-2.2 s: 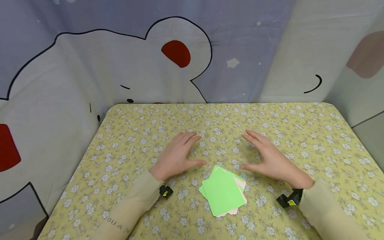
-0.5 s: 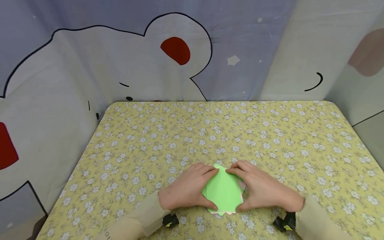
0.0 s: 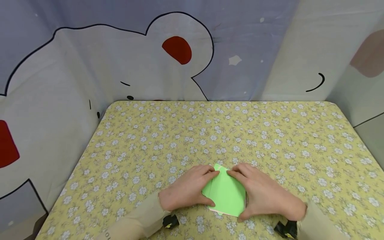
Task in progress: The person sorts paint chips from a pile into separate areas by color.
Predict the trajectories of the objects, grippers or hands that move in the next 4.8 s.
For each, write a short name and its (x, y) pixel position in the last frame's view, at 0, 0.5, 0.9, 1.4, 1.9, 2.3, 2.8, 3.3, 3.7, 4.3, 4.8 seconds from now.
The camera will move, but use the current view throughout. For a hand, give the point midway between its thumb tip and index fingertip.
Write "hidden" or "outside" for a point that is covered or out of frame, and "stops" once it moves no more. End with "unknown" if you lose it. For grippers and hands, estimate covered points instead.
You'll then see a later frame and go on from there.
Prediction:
green paint chip: (226, 191) (227, 190) (225, 187) (222, 178) (217, 167) (213, 154) (207, 138) (203, 130) stops
left hand: (215, 186) (215, 188) (215, 185) (212, 176) (208, 165) (204, 153) (198, 137) (195, 130) stops
right hand: (228, 193) (229, 189) (228, 185) (226, 177) (223, 166) (219, 153) (212, 137) (209, 130) (206, 128) (205, 128) (210, 129)

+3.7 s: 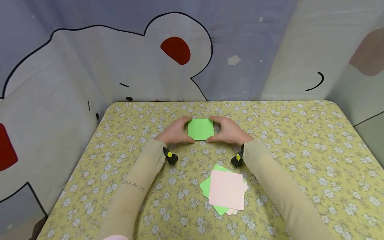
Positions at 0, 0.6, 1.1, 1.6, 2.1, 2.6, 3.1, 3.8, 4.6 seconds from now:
left hand: (192, 128) (192, 128) (193, 131) (196, 137) (205, 145) (209, 154) (213, 165) (217, 178) (216, 184)
right hand: (206, 129) (205, 128) (210, 130) (214, 134) (220, 138) (226, 147) (227, 156) (230, 165) (231, 178)

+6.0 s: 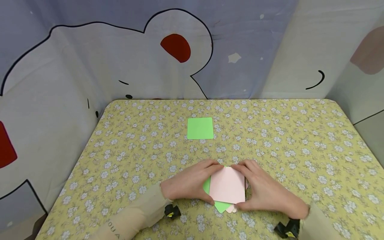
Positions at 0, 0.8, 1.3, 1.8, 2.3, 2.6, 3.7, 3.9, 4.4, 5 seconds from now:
pink paint chip: (227, 185) (227, 177) (229, 172) (233, 163) (234, 157) (235, 151) (237, 130) stops
left hand: (218, 183) (216, 173) (219, 168) (221, 161) (222, 155) (223, 150) (227, 129) stops
right hand: (229, 185) (231, 176) (233, 172) (240, 164) (242, 157) (243, 152) (240, 129) (241, 128) stops

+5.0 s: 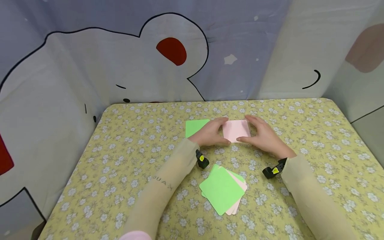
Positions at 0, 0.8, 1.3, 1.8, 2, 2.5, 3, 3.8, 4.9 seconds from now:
green paint chip: (222, 190) (222, 190) (222, 190) (222, 190) (222, 190) (222, 190) (222, 191) (222, 187) (223, 180)
left hand: (227, 130) (221, 136) (218, 144) (215, 150) (214, 155) (216, 170) (216, 183) (215, 181) (217, 177)
right hand: (239, 127) (241, 135) (240, 144) (240, 151) (238, 154) (233, 170) (230, 177) (226, 184) (227, 181)

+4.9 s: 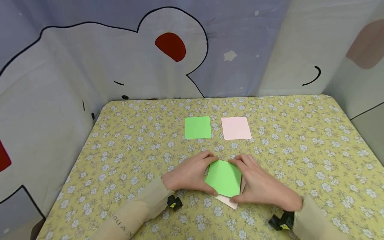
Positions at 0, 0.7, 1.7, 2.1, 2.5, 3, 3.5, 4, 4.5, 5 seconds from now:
green paint chip: (223, 178) (221, 165) (211, 147) (206, 139) (202, 131) (199, 128) stops
left hand: (216, 174) (215, 163) (205, 146) (199, 138) (196, 132) (193, 127) (192, 126) (192, 126) (193, 126) (195, 129)
right hand: (226, 179) (225, 165) (217, 146) (212, 138) (208, 132) (204, 127) (202, 126) (202, 126) (203, 124) (207, 125)

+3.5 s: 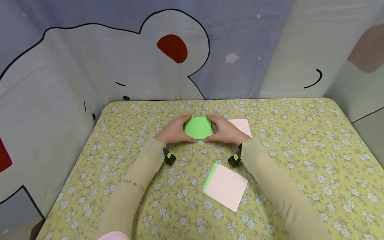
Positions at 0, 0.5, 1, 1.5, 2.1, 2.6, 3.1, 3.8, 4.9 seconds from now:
left hand: (193, 127) (193, 127) (193, 127) (196, 131) (202, 141) (207, 148) (211, 156) (219, 171) (220, 183)
right hand: (203, 127) (203, 128) (204, 125) (208, 126) (215, 132) (221, 138) (227, 146) (232, 156) unknown

